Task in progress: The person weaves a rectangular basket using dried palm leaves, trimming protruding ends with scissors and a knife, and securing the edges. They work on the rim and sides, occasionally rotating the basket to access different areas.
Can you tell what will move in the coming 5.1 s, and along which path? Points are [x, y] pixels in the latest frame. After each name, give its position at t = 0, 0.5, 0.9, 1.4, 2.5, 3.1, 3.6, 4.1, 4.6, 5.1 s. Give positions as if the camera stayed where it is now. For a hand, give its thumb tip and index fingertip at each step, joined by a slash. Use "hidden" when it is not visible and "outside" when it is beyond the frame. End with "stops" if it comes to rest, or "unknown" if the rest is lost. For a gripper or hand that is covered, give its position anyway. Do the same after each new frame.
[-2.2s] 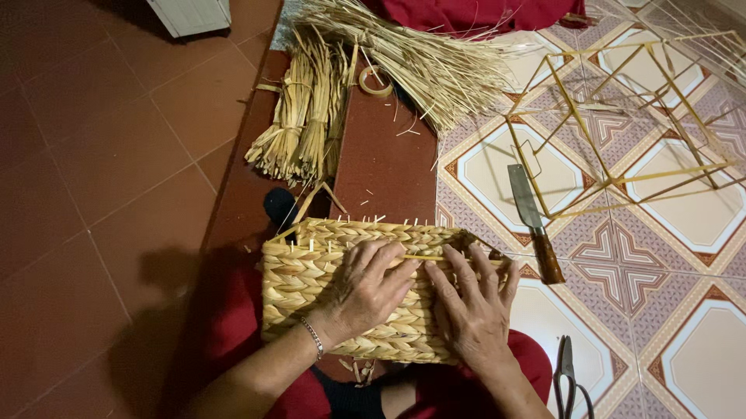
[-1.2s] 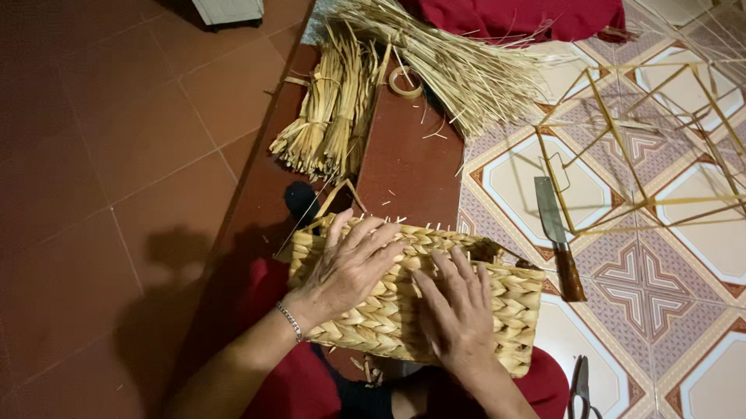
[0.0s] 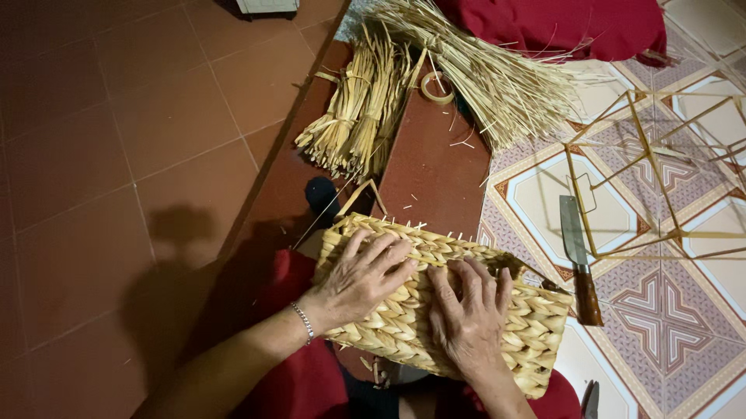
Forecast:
left hand: [391, 275]/[412, 258] [378, 259]/[373, 233] [351, 254]/[354, 244] [352, 267]/[363, 250] [361, 276]/[360, 244] [370, 277]/[369, 246] [354, 245]/[352, 232] [390, 234]/[380, 242] [391, 271]/[385, 256] [377, 263]/[377, 264]
right hand: [436, 300]/[436, 264] [429, 298]/[430, 266] [410, 292]/[412, 258] [412, 292]/[407, 261] [393, 283]/[391, 251] [393, 286]/[386, 248] [432, 302]/[445, 272] [436, 313]/[445, 285] [470, 336]/[483, 310] [536, 372]/[551, 349]

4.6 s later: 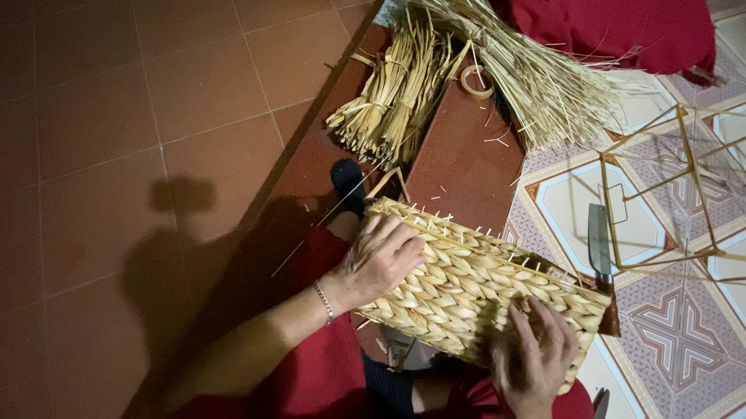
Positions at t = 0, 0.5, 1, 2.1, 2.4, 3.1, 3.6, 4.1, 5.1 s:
woven rectangular basket: [471, 293] [474, 292] [467, 286] [483, 285] [485, 276] [483, 254] [519, 287] [573, 311] [596, 317]
black scissors: [600, 405] [600, 405] [600, 405] [600, 405] [600, 405] [600, 405] [600, 405] [600, 405] outside
left hand: [424, 258]/[420, 242] [412, 248]/[411, 249] [346, 232]/[333, 197] [388, 292]/[348, 234] [382, 281]/[366, 244] [412, 312]/[390, 247] [536, 384]/[552, 350] outside/[592, 379] [578, 395]/[572, 388]
right hand: [494, 332]/[513, 308] [554, 376]/[574, 355] [623, 390]/[646, 384] [576, 356]/[559, 350] [581, 347]/[564, 326] [577, 319]/[548, 284] [574, 313]/[591, 306] [601, 393]/[644, 358] outside

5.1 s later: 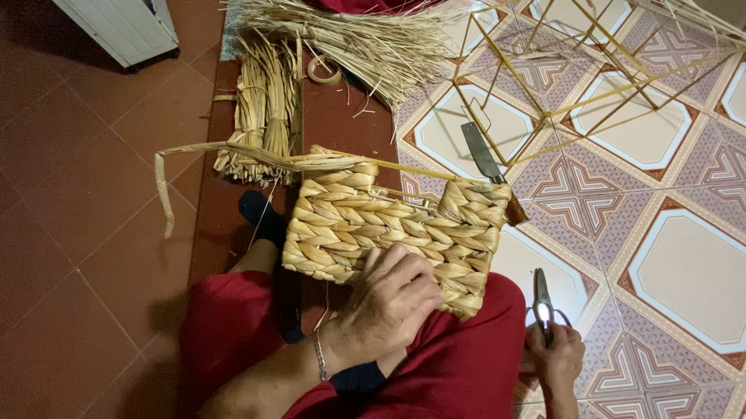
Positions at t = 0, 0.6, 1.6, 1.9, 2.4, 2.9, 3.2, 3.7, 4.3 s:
woven rectangular basket: [396, 233] [392, 239] [398, 201] [400, 196] [401, 192] [402, 197] [402, 196] [400, 196] [389, 214]
black scissors: [544, 312] [543, 308] [559, 321] [516, 328] [457, 311] [453, 311] [448, 310] [440, 309] [517, 309]
left hand: [440, 300]/[432, 297] [406, 281]/[411, 270] [412, 267]/[411, 260] [406, 253]/[404, 250] [401, 256]/[401, 244] [416, 262]/[410, 261] [415, 264]/[407, 263] [410, 266]/[404, 264] [380, 271]/[374, 253]
right hand: [535, 326]/[546, 319] [533, 328]/[554, 318] [559, 320]/[549, 300] [530, 321]/[503, 314] [478, 322]/[438, 291] [461, 305]/[432, 286] [460, 315]/[425, 287] [449, 314]/[421, 290] [511, 304]/[511, 281]

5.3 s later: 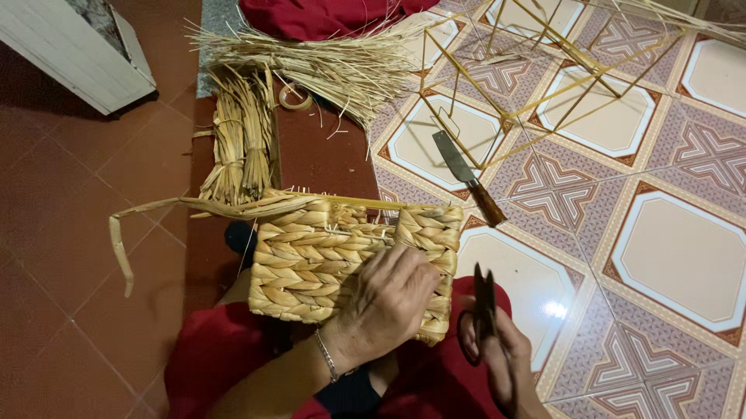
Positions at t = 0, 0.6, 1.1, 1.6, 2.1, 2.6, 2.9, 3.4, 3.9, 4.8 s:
woven rectangular basket: [354, 263] [352, 268] [352, 266] [351, 266] [354, 266] [378, 276] [390, 279] [406, 267] [426, 268] [423, 269]
black scissors: [484, 320] [484, 343] [481, 337] [479, 338] [511, 338] [510, 318] [506, 322] [535, 288] [574, 256] [561, 321]
long dried palm leaf strip: [204, 205] [204, 205] [204, 205] [204, 205] [204, 205] [204, 205] [204, 205] [217, 257] [409, 285] [379, 276]
left hand: [428, 280]/[430, 278] [428, 286]/[426, 284] [434, 291]/[428, 287] [431, 291]/[430, 285] [434, 296]/[429, 291] [424, 302]/[424, 298] [308, 218]/[304, 189] [326, 236]/[333, 230] [397, 283]/[408, 284] [378, 281]/[381, 263]
right hand: [480, 324]/[463, 303] [511, 317]/[455, 356] [499, 304]/[455, 353] [503, 306]/[447, 350] [549, 330]/[482, 326] [470, 336]/[482, 313] [472, 331]/[483, 304] [505, 295]/[521, 269] [550, 249]/[565, 238] [544, 319]/[569, 308]

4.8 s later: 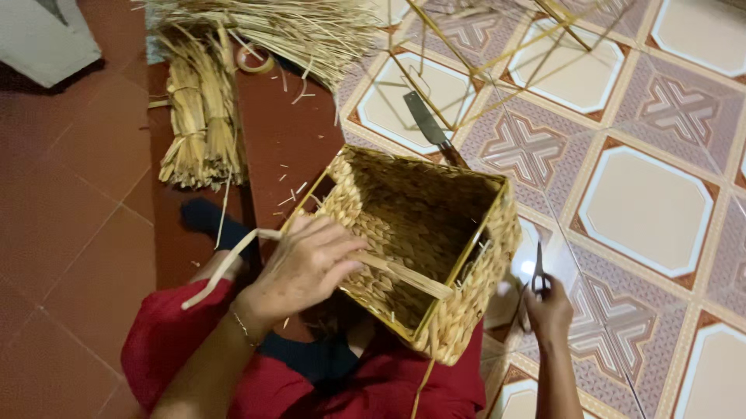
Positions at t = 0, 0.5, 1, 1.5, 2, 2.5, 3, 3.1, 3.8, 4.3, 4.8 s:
black scissors: [539, 284] [544, 317] [555, 327] stops
long dried palm leaf strip: [361, 256] [359, 244] [309, 229] [314, 211] [325, 192] [349, 161] [329, 194] [331, 179] [316, 214] [320, 221] [330, 207]
left hand: [361, 261]/[363, 243] [269, 223]/[265, 210] [174, 193]/[169, 185] [431, 275]/[437, 264] [439, 272]/[445, 263] [438, 268]/[437, 261] [433, 272]/[435, 249] [432, 260]/[431, 249] [310, 193]/[315, 211] [101, 140]/[109, 171] [413, 311]/[416, 306]
right hand: [522, 283]/[545, 271] [537, 297]/[559, 295] [439, 261]/[438, 246] [461, 265]/[459, 254] [455, 275]/[461, 269] [454, 276]/[458, 277] [457, 277]/[460, 269] [448, 280]/[455, 265] [448, 277]/[448, 266] [462, 275]/[461, 270] [463, 269]/[461, 256]

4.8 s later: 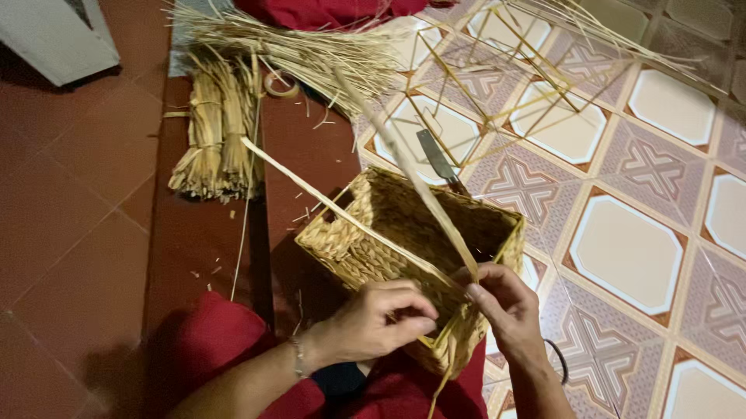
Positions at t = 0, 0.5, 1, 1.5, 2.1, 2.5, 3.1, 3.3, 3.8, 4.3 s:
long dried palm leaf strip: [356, 221] [358, 242] [380, 254] [394, 223] [382, 226] [390, 226] [404, 239] [401, 241] [399, 252] [405, 250]
left hand: [427, 322]/[429, 318] [467, 298]/[463, 292] [441, 275]/[441, 279] [391, 215]/[401, 220] [339, 187]/[322, 149] [333, 183]/[337, 188] [439, 287]/[438, 290] [429, 277]/[430, 286] [443, 304]/[445, 298] [448, 303]/[446, 299]
right hand: [471, 289]/[469, 277] [472, 284]/[468, 272] [490, 281]/[500, 281] [500, 283]/[509, 278] [519, 296]/[529, 285] [476, 307]/[486, 297] [460, 311]/[470, 304] stops

